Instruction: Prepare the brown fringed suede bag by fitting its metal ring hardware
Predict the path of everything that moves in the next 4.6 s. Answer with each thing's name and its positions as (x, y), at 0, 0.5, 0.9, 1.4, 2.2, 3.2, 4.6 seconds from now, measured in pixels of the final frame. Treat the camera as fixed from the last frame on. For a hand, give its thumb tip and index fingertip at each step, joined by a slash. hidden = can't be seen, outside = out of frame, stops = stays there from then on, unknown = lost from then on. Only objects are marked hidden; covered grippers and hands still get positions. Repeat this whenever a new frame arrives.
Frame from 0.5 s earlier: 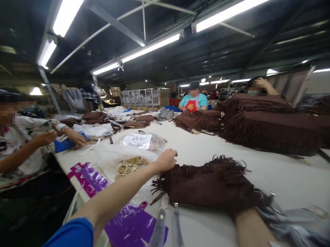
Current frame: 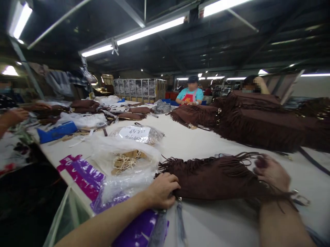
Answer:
brown fringed suede bag: (214, 180) (209, 185) (205, 183) (202, 180) (198, 179) (212, 187) (218, 188)
brown paper hang tag with string: hidden hidden hidden hidden (215, 221) (213, 231) (214, 230)
short wrapped wrist strap with ring: (160, 230) (160, 230) (160, 230) (160, 230) (160, 230) hidden (139, 197)
left hand: (173, 200)/(180, 192) (175, 196)/(181, 191) (173, 195)/(179, 192) (177, 197)/(176, 189) (182, 178)/(178, 182) (164, 183)/(161, 184) (171, 188)/(175, 187)

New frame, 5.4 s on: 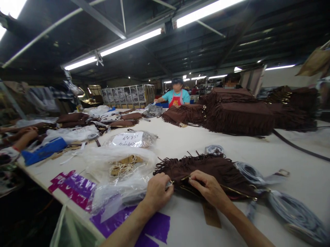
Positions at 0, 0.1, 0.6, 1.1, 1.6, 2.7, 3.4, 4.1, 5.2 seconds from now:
brown paper hang tag with string: (211, 215) (211, 216) (211, 225) hidden hidden hidden hidden hidden hidden
short wrapped wrist strap with ring: (139, 198) (138, 199) (137, 201) (137, 202) (134, 204) (136, 206) (134, 208) (132, 208) (130, 209)
left hand: (170, 185)/(170, 186) (166, 186)/(169, 187) (165, 188)/(171, 187) (171, 192)/(171, 193) (168, 192)/(171, 189) (169, 196)/(173, 191) (171, 188)/(170, 192) (170, 186)/(171, 192) (167, 184)/(169, 188)
right hand: (190, 179)/(194, 186) (190, 179)/(194, 186) (179, 185)/(176, 189) (180, 190)/(175, 193) (174, 195)/(169, 197) (179, 193)/(180, 198) (176, 190)/(177, 198) (177, 192)/(176, 197) (180, 196)/(174, 191)

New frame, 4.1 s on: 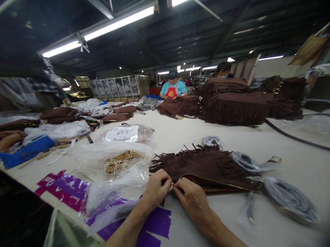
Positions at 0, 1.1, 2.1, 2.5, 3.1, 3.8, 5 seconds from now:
brown paper hang tag with string: hidden hidden hidden (193, 209) (192, 208) (175, 173) (162, 174)
short wrapped wrist strap with ring: (130, 207) (128, 208) (127, 211) (126, 209) (127, 209) (124, 214) (128, 211)
left hand: (169, 181)/(170, 187) (166, 179)/(169, 183) (162, 170)/(164, 175) (164, 177)/(169, 177) (168, 178)/(169, 183) (162, 175)/(161, 175) (161, 173)/(161, 165)
right hand: (176, 186)/(176, 191) (179, 190)/(173, 185) (171, 178)/(165, 178) (172, 172)/(172, 177) (172, 174)/(172, 177) (181, 174)/(181, 178) (180, 175)/(178, 182)

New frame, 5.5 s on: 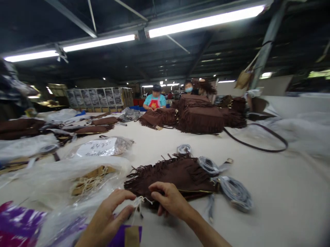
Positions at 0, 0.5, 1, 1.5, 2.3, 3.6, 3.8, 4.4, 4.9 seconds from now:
brown fringed suede bag: (174, 178) (174, 178) (174, 178) (174, 178) (174, 178) (171, 181) (165, 178) (169, 180) (167, 183)
left hand: (131, 206)/(136, 199) (103, 204)/(110, 200) (91, 218)/(96, 197) (87, 214)/(96, 197) (93, 207)/(98, 190) (160, 196)/(161, 196) (150, 184)/(152, 188) (148, 182)/(151, 184) (126, 196)/(130, 199)

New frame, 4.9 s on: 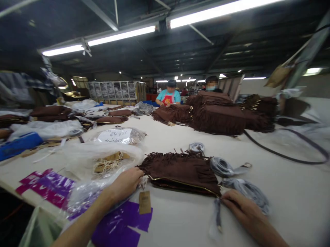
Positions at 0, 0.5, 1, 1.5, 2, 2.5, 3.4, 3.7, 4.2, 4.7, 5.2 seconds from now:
brown fringed suede bag: (179, 174) (176, 172) (178, 172) (181, 173) (183, 174) (185, 176) (187, 175) (183, 175) (182, 172) hidden hidden
coiled wrapped strap with gold ring: (251, 194) (251, 194) (251, 194) (251, 194) (251, 194) (251, 194) (251, 194) (251, 194) (251, 194) (265, 197) (225, 145)
left hand: (141, 178)/(144, 182) (193, 202)/(194, 209) (178, 181)/(189, 176) (169, 163)/(172, 166) (170, 167)/(172, 169) (169, 168)/(171, 170) (166, 171)/(174, 168) (170, 177)/(175, 175) (173, 165)/(170, 168) (252, 208)/(255, 203) (221, 139)/(224, 146)
right hand: (223, 199)/(223, 204) (246, 200)/(242, 203) (249, 202)/(246, 202) (185, 189)/(184, 195) (176, 177)/(174, 180) (177, 179)/(175, 182) (172, 178)/(173, 182) (173, 178)/(174, 182) (174, 172)/(172, 175) unknown

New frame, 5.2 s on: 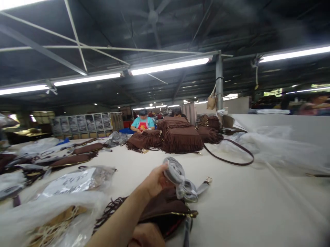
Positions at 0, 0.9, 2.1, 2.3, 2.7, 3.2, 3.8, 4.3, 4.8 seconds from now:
coiled wrapped strap with gold ring: (175, 171) (139, 202) (121, 209) (121, 210) (122, 216) (122, 214) (115, 214) (117, 214) (119, 216)
left hand: (169, 166)/(175, 171) (140, 202)/(144, 203) (127, 208)/(134, 207) (128, 210)/(135, 211) (128, 215)/(136, 218) (137, 214)/(140, 213) (133, 205)/(136, 207) (139, 212)/(146, 210) (139, 208)/(140, 211)

